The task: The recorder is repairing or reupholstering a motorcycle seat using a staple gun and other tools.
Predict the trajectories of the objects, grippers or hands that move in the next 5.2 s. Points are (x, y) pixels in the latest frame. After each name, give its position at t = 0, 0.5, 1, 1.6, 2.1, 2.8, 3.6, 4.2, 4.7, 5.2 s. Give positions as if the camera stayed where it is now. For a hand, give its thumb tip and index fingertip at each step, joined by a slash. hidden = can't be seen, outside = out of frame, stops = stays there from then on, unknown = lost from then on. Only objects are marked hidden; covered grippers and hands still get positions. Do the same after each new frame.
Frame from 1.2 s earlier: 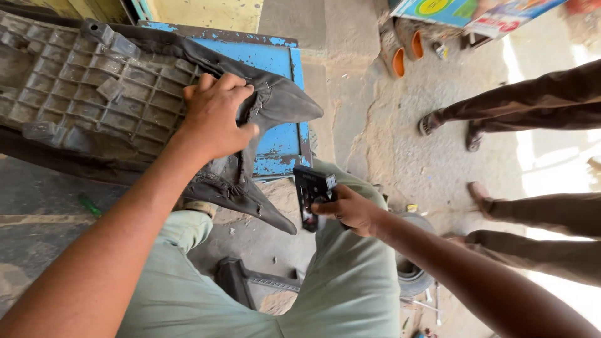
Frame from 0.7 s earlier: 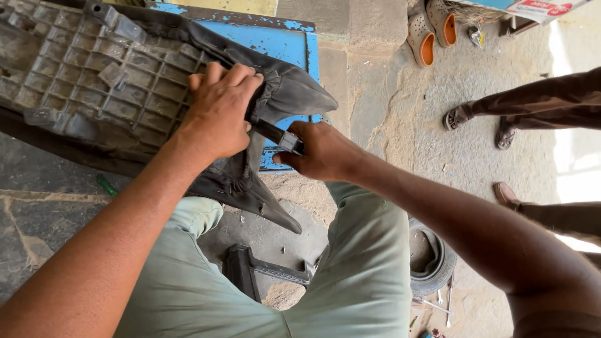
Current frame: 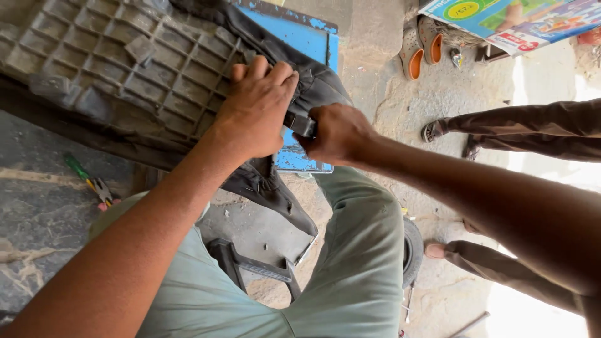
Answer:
black motorcycle seat: (117, 64) (113, 58) (167, 75) (177, 83) (161, 65) (141, 72) (138, 60) (107, 49) (117, 59) (142, 85)
black staple gun: (300, 124) (336, 161) (346, 213) (341, 224) (312, 162) (300, 156) (346, 163) (299, 25) (313, 43) (313, 43)
left hand: (268, 129)/(288, 75) (268, 119)/(292, 73) (270, 113)/(292, 74) (274, 154)/(304, 93) (261, 141)/(305, 101) (269, 134)/(298, 89) (265, 129)/(294, 85) (271, 134)/(282, 128) (23, 79)/outside (89, 113)/(100, 112)
right hand: (299, 142)/(317, 135) (338, 186)/(336, 171) (354, 226)/(344, 215) (348, 252)/(341, 236) (326, 190)/(318, 172) (292, 182)/(295, 166) (363, 184)/(344, 148) (298, 44)/(305, 23) (301, 48)/(316, 73) (336, 52)/(339, 68)

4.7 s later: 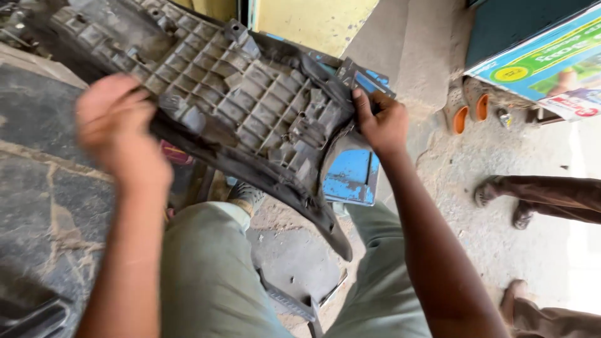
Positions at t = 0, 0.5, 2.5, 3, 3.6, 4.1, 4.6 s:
black motorcycle seat: (207, 89) (219, 111) (307, 148) (260, 137) (279, 107) (283, 95) (298, 113)
left hand: (148, 100)/(133, 80) (171, 129)/(179, 129) (82, 100)/(102, 91) unknown
right hand: (356, 91)/(366, 113) (386, 96)/(387, 110) (548, 95)/(501, 96) (534, 141)/(495, 130) (505, 176)/(544, 166) (368, 194)/(395, 169) (340, 125)/(347, 101)

